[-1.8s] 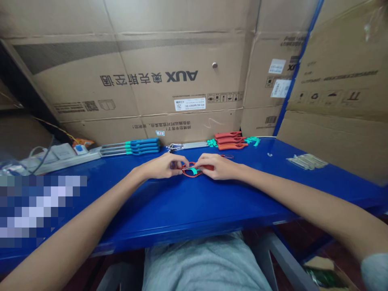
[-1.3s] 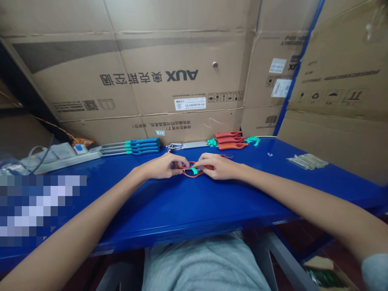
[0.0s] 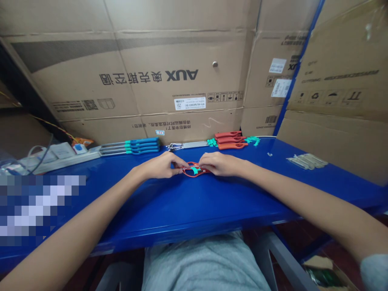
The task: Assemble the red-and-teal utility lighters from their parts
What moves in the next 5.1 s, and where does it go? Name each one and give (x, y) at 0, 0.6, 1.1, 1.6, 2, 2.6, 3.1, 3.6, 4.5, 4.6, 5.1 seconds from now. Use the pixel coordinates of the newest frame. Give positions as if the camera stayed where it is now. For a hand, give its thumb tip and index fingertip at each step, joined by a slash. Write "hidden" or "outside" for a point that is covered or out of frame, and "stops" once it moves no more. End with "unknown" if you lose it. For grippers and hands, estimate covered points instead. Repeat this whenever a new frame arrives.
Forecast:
left hand: (184, 173)/(192, 169) (184, 173)/(192, 169) (183, 173)/(191, 169) (182, 173)/(191, 170) (183, 173)/(191, 170) (185, 173)/(191, 170) (184, 171)/(189, 170) (181, 171)/(186, 173) (185, 173)/(190, 171) (184, 175)/(190, 174) (185, 178)/(190, 178)

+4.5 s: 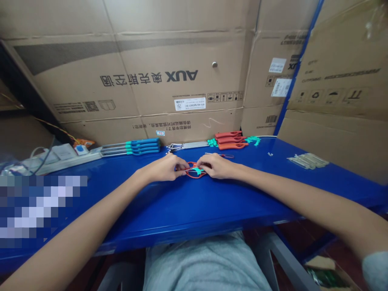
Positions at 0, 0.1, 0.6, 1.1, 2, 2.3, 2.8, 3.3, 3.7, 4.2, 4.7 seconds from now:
left hand: (185, 173)/(190, 172) (185, 175)/(190, 174) (185, 178)/(191, 178) (185, 178)/(192, 180) (180, 176)/(187, 179) (176, 178)/(181, 179) (183, 178)/(184, 177) (182, 177)/(183, 180) (181, 174)/(184, 177) stops
right hand: (201, 166)/(196, 169) (200, 168)/(196, 171) (201, 172)/(196, 175) (203, 172)/(198, 175) (209, 175)/(200, 180) (208, 177)/(198, 174) (202, 179)/(197, 175) (201, 178)/(196, 177) (202, 178)/(193, 174) (201, 178)/(192, 173) (201, 179)/(190, 172)

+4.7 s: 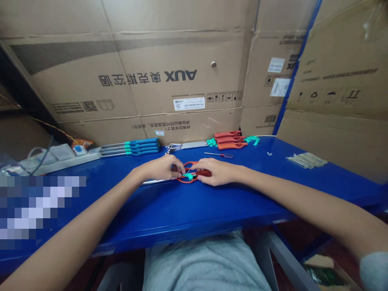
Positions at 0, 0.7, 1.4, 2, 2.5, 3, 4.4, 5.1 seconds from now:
clear plastic fuel tank: hidden hidden hidden hidden (295, 160) (286, 158) (204, 169) (204, 170)
left hand: (181, 175)/(185, 177) (183, 178)/(185, 178) (182, 170)/(186, 173) (196, 179)/(193, 172) (196, 179)/(197, 175) (200, 174)/(195, 174) (191, 174)/(194, 177) (195, 173)/(196, 176)
right hand: (200, 179)/(189, 172) (199, 178)/(192, 177) (198, 178)/(190, 175) (206, 154)/(200, 153) (291, 157)/(293, 158) (287, 157)/(289, 161) (205, 173)/(203, 173) (203, 174)/(200, 174)

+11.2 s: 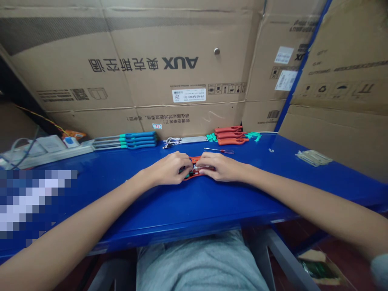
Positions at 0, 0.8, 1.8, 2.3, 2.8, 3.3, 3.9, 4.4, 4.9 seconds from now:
left hand: (191, 169)/(191, 174) (192, 169)/(191, 175) (193, 178)/(191, 173) stops
right hand: (201, 171)/(196, 171) (202, 171)/(197, 171) (200, 173)/(197, 173) (201, 172)/(197, 174) (201, 173)/(197, 176) (201, 172)/(199, 176) (208, 167)/(209, 170) (206, 170)/(211, 168) (204, 171)/(212, 168)

